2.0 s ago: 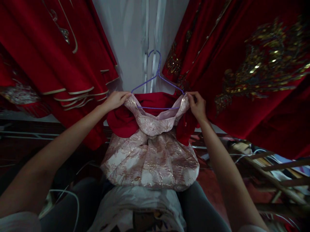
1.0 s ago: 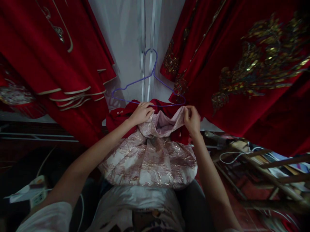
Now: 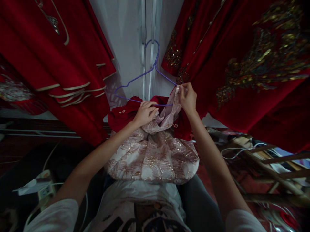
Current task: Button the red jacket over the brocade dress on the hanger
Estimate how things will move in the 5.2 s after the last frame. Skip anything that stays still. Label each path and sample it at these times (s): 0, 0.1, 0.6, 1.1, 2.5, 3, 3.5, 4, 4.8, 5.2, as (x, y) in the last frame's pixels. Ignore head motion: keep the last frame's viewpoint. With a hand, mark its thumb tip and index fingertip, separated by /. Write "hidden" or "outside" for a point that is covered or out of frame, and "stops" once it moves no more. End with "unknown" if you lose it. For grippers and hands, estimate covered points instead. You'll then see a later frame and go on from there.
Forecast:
pink brocade dress: (154, 148) (153, 148) (151, 147) (149, 145) (148, 147) (147, 150) (148, 151) (148, 153) stops
red jacket: (156, 101) (156, 101) (156, 101) (156, 101) (139, 102) (140, 97) (143, 99) stops
left hand: (157, 110)/(157, 111) (156, 110)/(157, 110) (114, 97)/(116, 101) (117, 88)/(119, 94) (115, 85)/(117, 87) (137, 79)/(138, 84) (138, 90)/(137, 91) (138, 91)/(135, 94) stops
right hand: (183, 86)/(180, 88) (181, 88)/(177, 88) (183, 87)/(181, 88) (183, 87)/(182, 87) (182, 87)/(181, 88) (183, 87)/(182, 89) (181, 89)/(181, 91) (174, 89)/(182, 91) (165, 91)/(170, 89) (174, 85)/(177, 80)

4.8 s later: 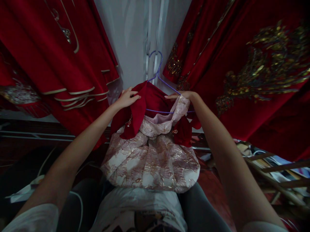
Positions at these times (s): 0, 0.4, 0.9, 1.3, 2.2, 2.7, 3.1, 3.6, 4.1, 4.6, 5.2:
red jacket: (149, 104) (149, 104) (152, 103) (155, 104) (154, 105) (154, 108) stops
left hand: (139, 96)/(138, 100) (139, 96)/(138, 99) (140, 99)/(138, 100) (141, 100)/(138, 102) (141, 100)/(139, 100) (152, 112)/(151, 106) (153, 113)/(151, 107) (156, 113)/(156, 111) (157, 113)/(157, 111) (158, 113)/(159, 113) (159, 114)/(160, 115)
right hand: (167, 97)/(171, 96) (175, 92)/(178, 87) (207, 97)/(207, 92) (182, 101)/(188, 102) (160, 105)/(164, 107) (160, 112)/(163, 108) (160, 113)/(161, 107) (161, 111)/(160, 108) (161, 112)/(160, 105) stops

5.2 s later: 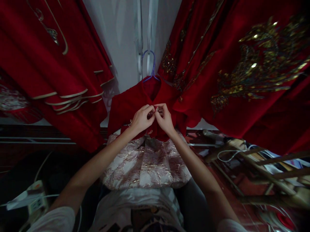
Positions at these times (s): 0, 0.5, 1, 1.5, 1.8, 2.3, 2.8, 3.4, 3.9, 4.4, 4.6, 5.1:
left hand: (153, 115)/(154, 115) (148, 113)/(153, 112) (152, 116)/(156, 113) (137, 124)/(136, 118) (138, 122)/(137, 118) (138, 120)/(138, 117) (137, 121)/(137, 118) (132, 132)/(129, 129) stops
right hand: (154, 112)/(154, 106) (152, 128)/(157, 110) (167, 125)/(169, 117) (149, 129)/(146, 124) (142, 121)/(139, 117) (140, 119)/(136, 115) (141, 119)/(139, 115) (146, 136)/(147, 132) (140, 136)/(144, 133) (135, 129)/(135, 129) (136, 129)/(134, 129) (136, 132)/(135, 130)

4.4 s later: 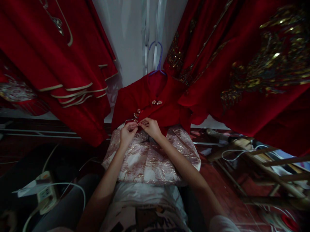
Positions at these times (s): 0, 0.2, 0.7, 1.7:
right hand: (140, 124)/(140, 124) (140, 124)/(139, 124) (141, 128)/(140, 125) (143, 131)/(141, 125)

